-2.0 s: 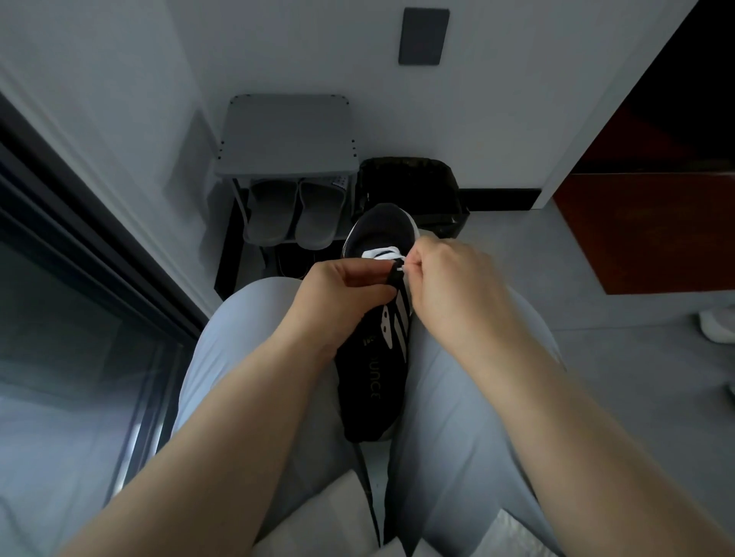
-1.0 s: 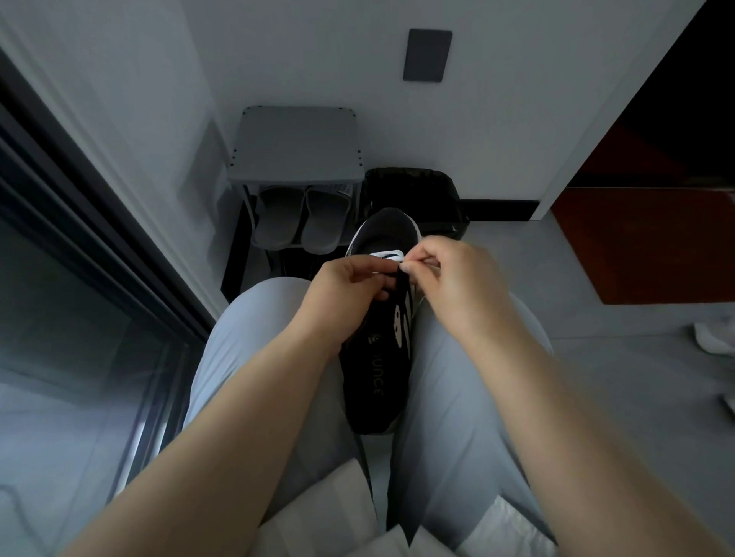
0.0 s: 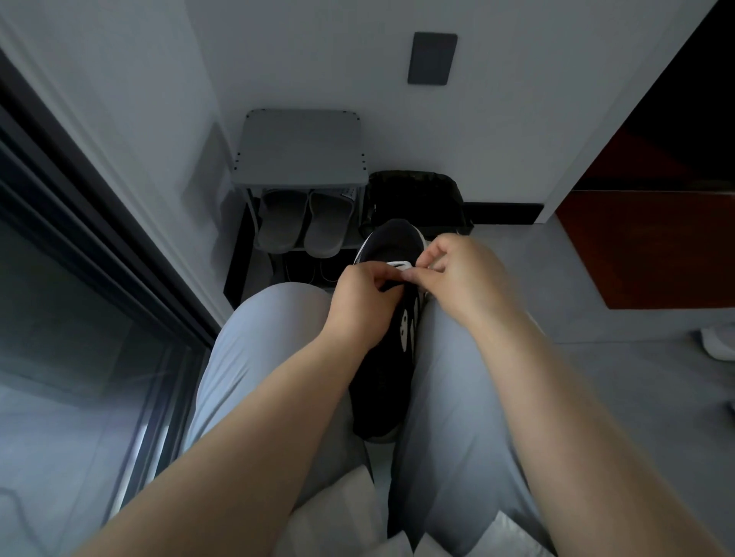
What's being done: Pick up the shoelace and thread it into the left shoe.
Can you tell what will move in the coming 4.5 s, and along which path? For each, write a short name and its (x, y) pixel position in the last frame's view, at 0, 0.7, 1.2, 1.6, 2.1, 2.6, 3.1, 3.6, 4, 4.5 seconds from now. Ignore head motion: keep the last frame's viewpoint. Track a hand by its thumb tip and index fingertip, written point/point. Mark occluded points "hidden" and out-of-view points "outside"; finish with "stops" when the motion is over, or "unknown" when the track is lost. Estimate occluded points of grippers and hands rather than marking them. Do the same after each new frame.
white shoelace: (401, 266) (380, 266) (384, 272) (397, 268) (379, 268) (383, 265) (373, 275) (365, 278) (364, 279) (376, 275)
black sneaker with white stripes: (387, 335) (375, 331) (377, 334) (373, 336) stops
left hand: (404, 281)/(409, 273) (346, 289)/(340, 300) (127, 255)/(128, 254) (381, 278)/(376, 261) (180, 236)/(171, 239) (375, 286)/(373, 257) (325, 317)/(316, 332) (225, 351)/(213, 352) (254, 337)/(214, 352) (372, 301)/(373, 273)
right hand: (396, 265)/(416, 271) (400, 236)/(403, 251) (511, 190)/(486, 235) (486, 207)/(445, 259) (452, 225)/(450, 253) (405, 234)/(395, 243) (413, 258)/(404, 243) (386, 277)/(390, 252) (381, 273)/(392, 280) (381, 271)/(394, 277)

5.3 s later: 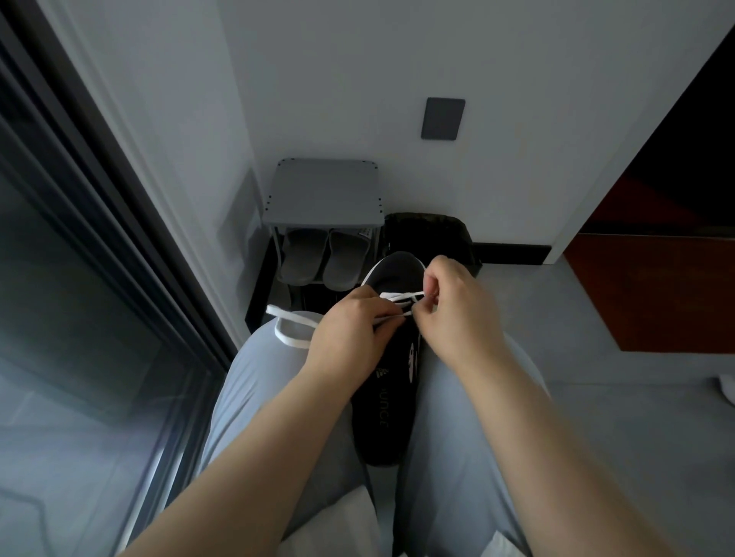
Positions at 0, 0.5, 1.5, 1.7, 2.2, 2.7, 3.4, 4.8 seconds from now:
white shoelace: (400, 302) (379, 308) (356, 309) (377, 296) (373, 309) (359, 303) (375, 300) (364, 304)
black sneaker with white stripes: (388, 361) (381, 359) (379, 361) (379, 361) (379, 361) (379, 361) (377, 359) (370, 361)
left hand: (402, 312)/(406, 307) (360, 323)/(352, 333) (373, 198)/(389, 213) (306, 203)/(310, 211) (396, 249)/(380, 277) (172, 227)/(175, 221) (356, 286)/(364, 288) (352, 296)/(350, 307)
right hand: (431, 301)/(427, 291) (382, 327)/(400, 300) (350, 279)/(335, 301) (464, 229)/(463, 257) (373, 261)/(370, 267) (433, 261)/(421, 281) (382, 278)/(394, 301) (361, 302)/(363, 319)

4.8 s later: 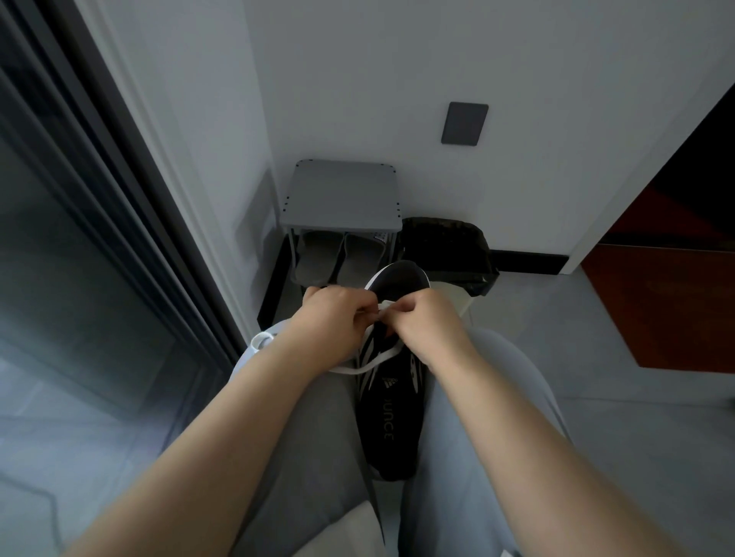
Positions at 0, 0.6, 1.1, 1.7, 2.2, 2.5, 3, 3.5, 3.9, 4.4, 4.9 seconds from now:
white shoelace: (385, 312) (385, 311) (386, 311) (389, 308) (390, 309) (387, 314) (407, 313) (417, 311) (403, 315) (423, 314) (408, 312)
left hand: (374, 304)/(371, 315) (372, 309)/(372, 314) (374, 310)/(376, 319) (376, 313)/(378, 322) (378, 306)/(375, 313) (402, 318)/(377, 294) (396, 324)/(389, 287) (396, 325)/(389, 296) (400, 327)/(388, 286) (398, 326)/(392, 297) (394, 327)/(383, 306)
right hand: (382, 310)/(382, 327) (384, 310)/(384, 327) (388, 306)/(385, 330) (388, 310)/(383, 330) (391, 315)/(381, 321) (404, 311)/(401, 317) (425, 285)/(423, 294) (544, 244)/(535, 255) (406, 309)/(405, 311) (536, 249)/(531, 267) (421, 284)/(424, 297)

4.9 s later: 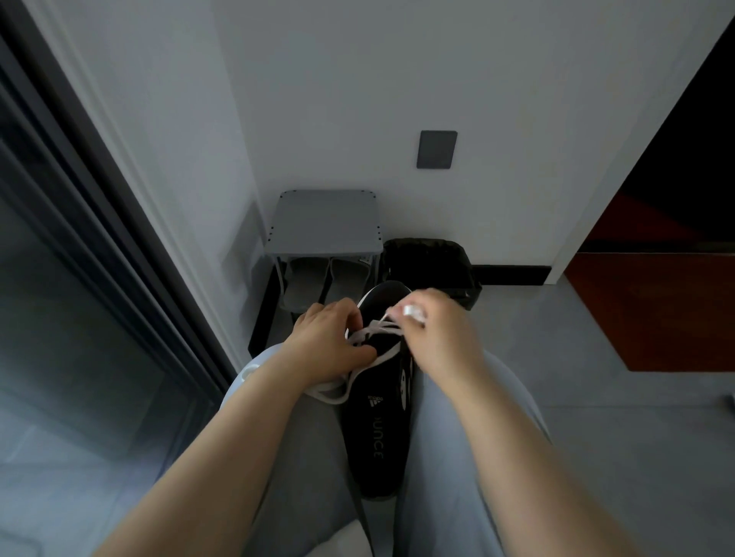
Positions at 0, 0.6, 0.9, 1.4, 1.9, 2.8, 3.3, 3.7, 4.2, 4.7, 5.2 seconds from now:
left hand: (372, 346)/(361, 325) (376, 346)/(368, 325) (384, 344)/(365, 320) (370, 344)/(367, 317) (366, 346)/(367, 311) (320, 317)/(320, 309) (311, 288)/(314, 271) (449, 373)/(457, 370) (447, 366)/(444, 373) (401, 332)/(395, 355) (394, 355)/(400, 338)
right hand: (393, 303)/(398, 315) (421, 300)/(431, 290) (399, 330)/(397, 339) (424, 320)/(415, 322) (412, 329)/(412, 335) (516, 265)/(494, 260) (502, 266)/(494, 335) (504, 244)/(480, 262) (464, 261)/(440, 281) (392, 338)/(386, 325) (419, 336)/(423, 341)

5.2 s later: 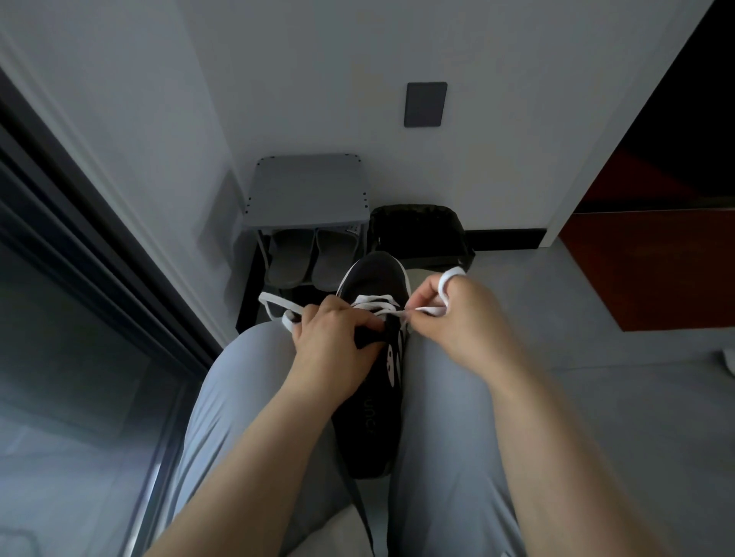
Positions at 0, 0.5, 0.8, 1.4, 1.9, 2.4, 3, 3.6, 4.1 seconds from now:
left hand: (381, 331)/(387, 312) (384, 320)/(385, 308) (380, 322)/(387, 308) (384, 323)/(391, 308) (386, 324)/(390, 309) (381, 322)/(391, 301) (391, 334)/(397, 315) (389, 330)/(401, 322) (381, 328)/(389, 310)
right hand: (407, 311)/(411, 316) (398, 304)/(400, 312) (393, 307)/(403, 316) (398, 299)/(409, 303) (400, 311)/(389, 316) (399, 343)/(406, 332) (398, 309)/(390, 308) (404, 334)/(406, 336) (393, 308)/(398, 314)

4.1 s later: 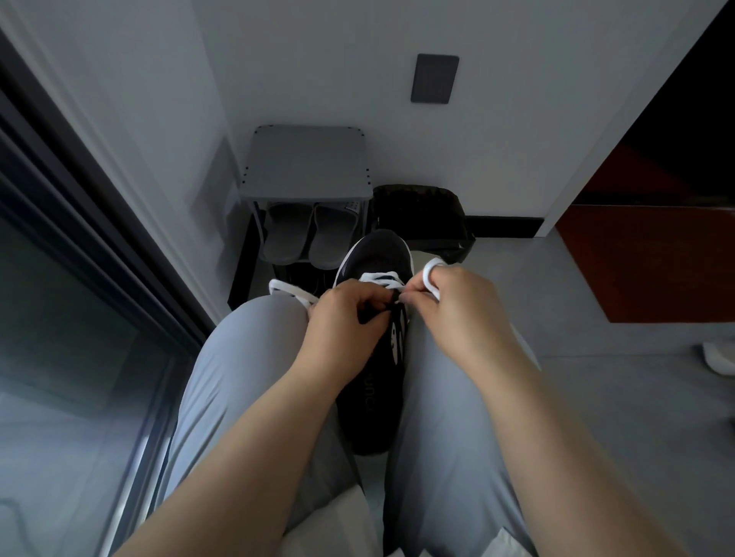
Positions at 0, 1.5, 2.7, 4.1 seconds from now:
white shoelace: (385, 280) (368, 293) (367, 290) (389, 289)
left hand: (388, 307)/(397, 290) (251, 269)/(258, 271) (206, 243)/(207, 263) (362, 281)/(356, 284)
right hand: (401, 287)/(406, 294) (406, 268)/(420, 256) (386, 264)/(400, 285) (460, 216)/(468, 275)

